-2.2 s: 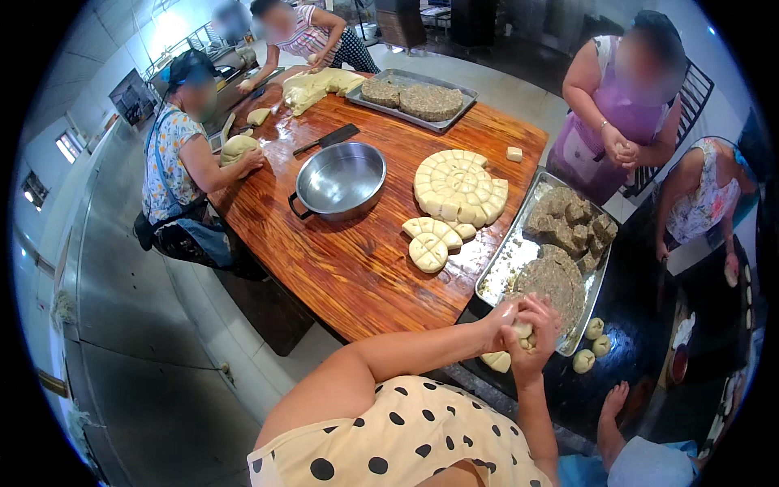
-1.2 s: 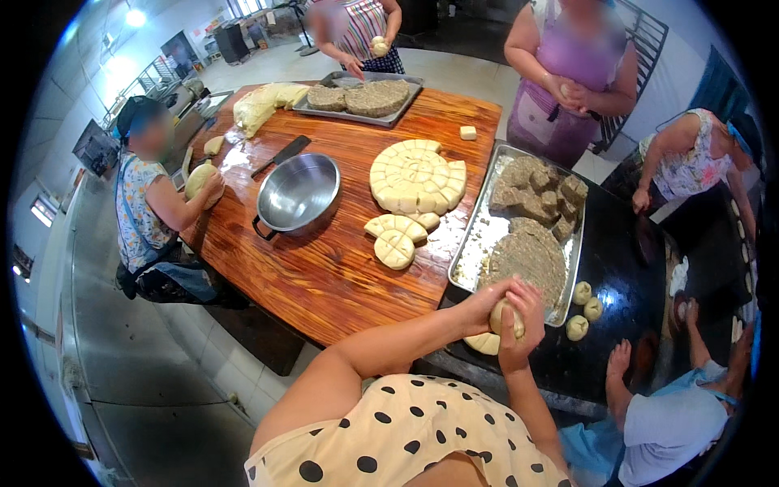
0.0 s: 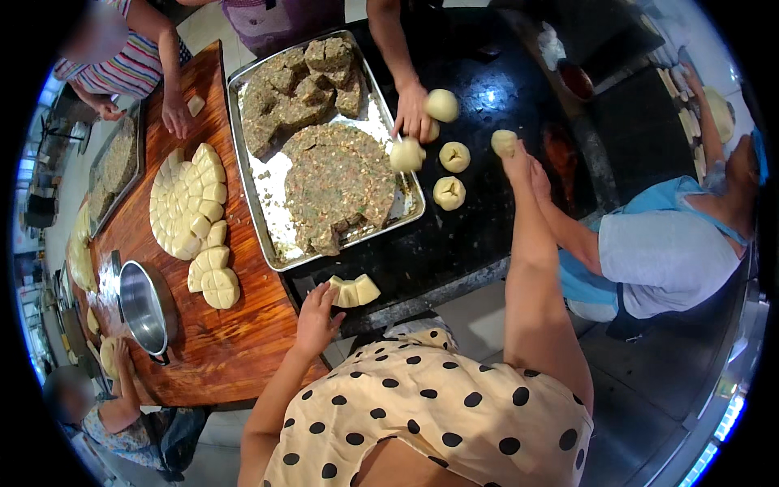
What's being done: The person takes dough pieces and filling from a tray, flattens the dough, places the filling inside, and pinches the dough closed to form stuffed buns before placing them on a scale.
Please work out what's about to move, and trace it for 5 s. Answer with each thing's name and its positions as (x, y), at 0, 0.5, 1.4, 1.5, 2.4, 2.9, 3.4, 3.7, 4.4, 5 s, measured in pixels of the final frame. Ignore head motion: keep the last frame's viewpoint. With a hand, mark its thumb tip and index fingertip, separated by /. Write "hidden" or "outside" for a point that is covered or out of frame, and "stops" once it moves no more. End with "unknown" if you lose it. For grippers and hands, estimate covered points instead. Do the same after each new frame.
round stuffed dough bun: (407, 155) (407, 155) (379, 221) (367, 219) (313, 229) (312, 232) (311, 233) (310, 228) (310, 227) (492, 100)
left hand: (341, 317)/(336, 288) (346, 317)/(351, 279) (338, 198)/(374, 197) (324, 196)/(353, 194) (276, 208)/(295, 205) (280, 208)/(293, 197) (285, 204)/(299, 195) (288, 200)/(297, 192) (280, 201)/(298, 194) (347, 274)/(345, 263)
right hand: (503, 147)/(512, 138) (416, 253)/(438, 223) (361, 248)/(367, 196) (345, 247)/(346, 187) (308, 217)/(295, 202) (339, 174)/(329, 171) (319, 209)/(309, 196) (321, 226)/(317, 211) (323, 197)/(331, 156) (480, 93)/(501, 85)

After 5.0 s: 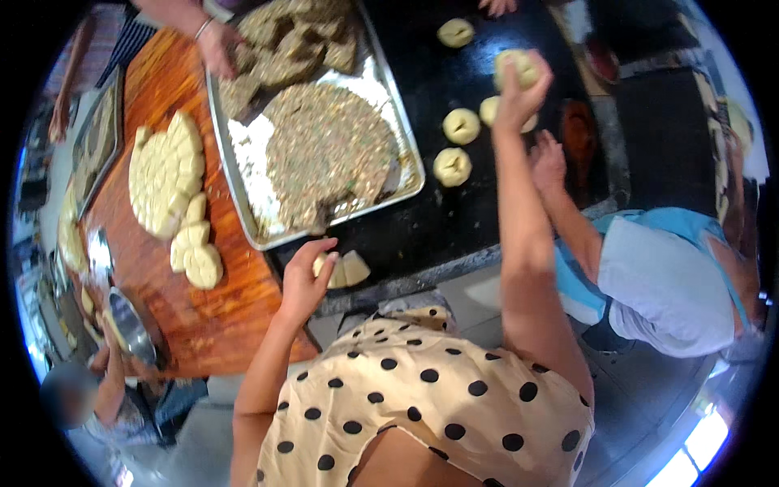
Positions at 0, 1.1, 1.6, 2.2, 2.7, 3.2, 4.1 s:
round stuffed dough bun: (516, 69) (492, 82) stops
pale dough piece for a wrapper: (355, 267) (428, 240) (415, 246) (425, 241) (430, 236) stops
left hand: (334, 257)/(332, 243) (337, 280)/(335, 257) (341, 292)/(339, 276) (324, 306)/(322, 294) (335, 309)/(335, 299) (353, 282)/(356, 274) (352, 288)/(353, 277)
right hand: (503, 61)/(528, 54) (414, 229)/(437, 219) (423, 204)/(456, 191) (430, 206)/(460, 189) (434, 224)/(459, 208) (441, 230)/(449, 221) (440, 230)/(453, 228)

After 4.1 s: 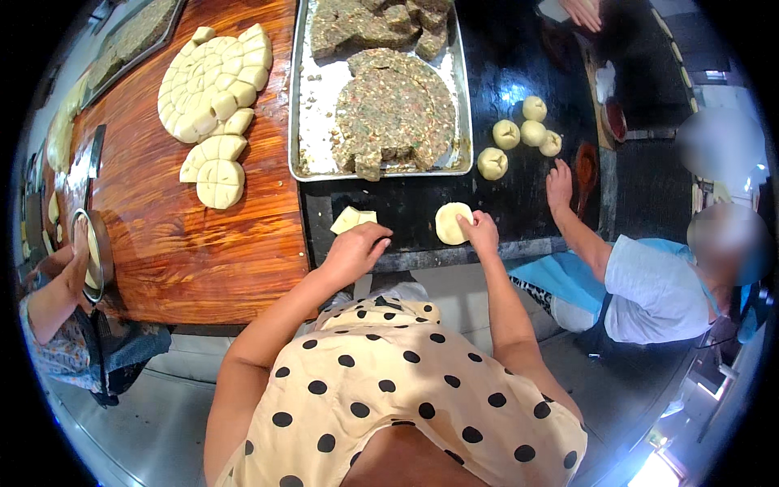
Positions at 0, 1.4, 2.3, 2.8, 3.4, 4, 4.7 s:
pale dough piece for a wrapper: (454, 223) (311, 217) (325, 213) (309, 226) (298, 234) (306, 169) (366, 151)
chunk of brown filling: (368, 166) (372, 166) (339, 149) (318, 137) (316, 136) (319, 171) (373, 158)
left hand: (386, 243)/(388, 233) (304, 210)/(312, 202) (317, 204)/(325, 198) (300, 217)/(308, 209) (287, 228)/(296, 216) (304, 154)/(316, 140) (363, 140)/(365, 124)
right hand: (460, 219)/(470, 220) (374, 149)/(384, 159) (348, 143)/(351, 151) (352, 158)/(361, 158) (326, 150)/(314, 124) (316, 187)/(313, 149) (391, 118)/(369, 115)

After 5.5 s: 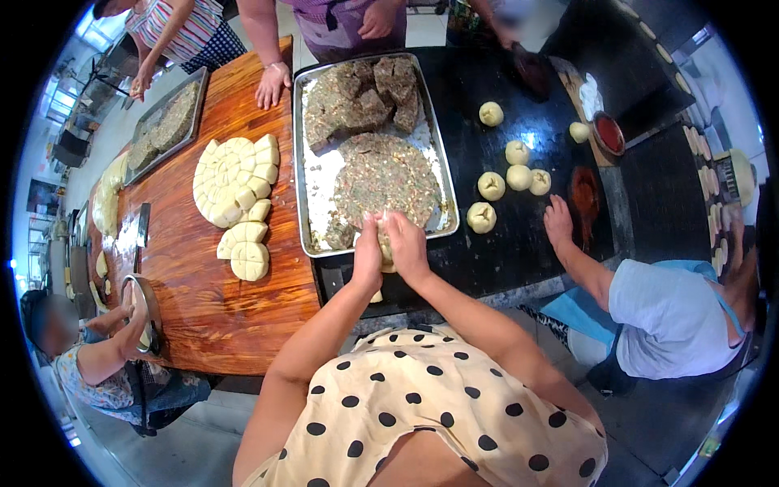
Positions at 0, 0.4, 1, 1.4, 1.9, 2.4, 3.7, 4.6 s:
pale dough piece for a wrapper: (385, 245) (368, 233) (347, 252) (356, 244) (367, 234) (359, 269) (391, 276) (381, 277)
chunk of brown filling: (386, 247) (370, 232) (370, 232) (369, 232) (369, 232) (358, 259) (397, 274) (390, 267)
left hand: (364, 213)/(386, 216) (337, 205)/(368, 206) (339, 209)/(356, 223) (325, 218)/(343, 216) (337, 200)/(369, 196) (341, 206)/(377, 225) (386, 264)/(395, 235) (311, 227)/(373, 210)
right hand: (387, 216)/(380, 219) (383, 215)/(371, 207) (343, 220)/(341, 208) (333, 222)/(328, 200) (393, 200)/(367, 194) (370, 235)/(357, 208) (375, 292)/(386, 238) (364, 268)/(367, 264)

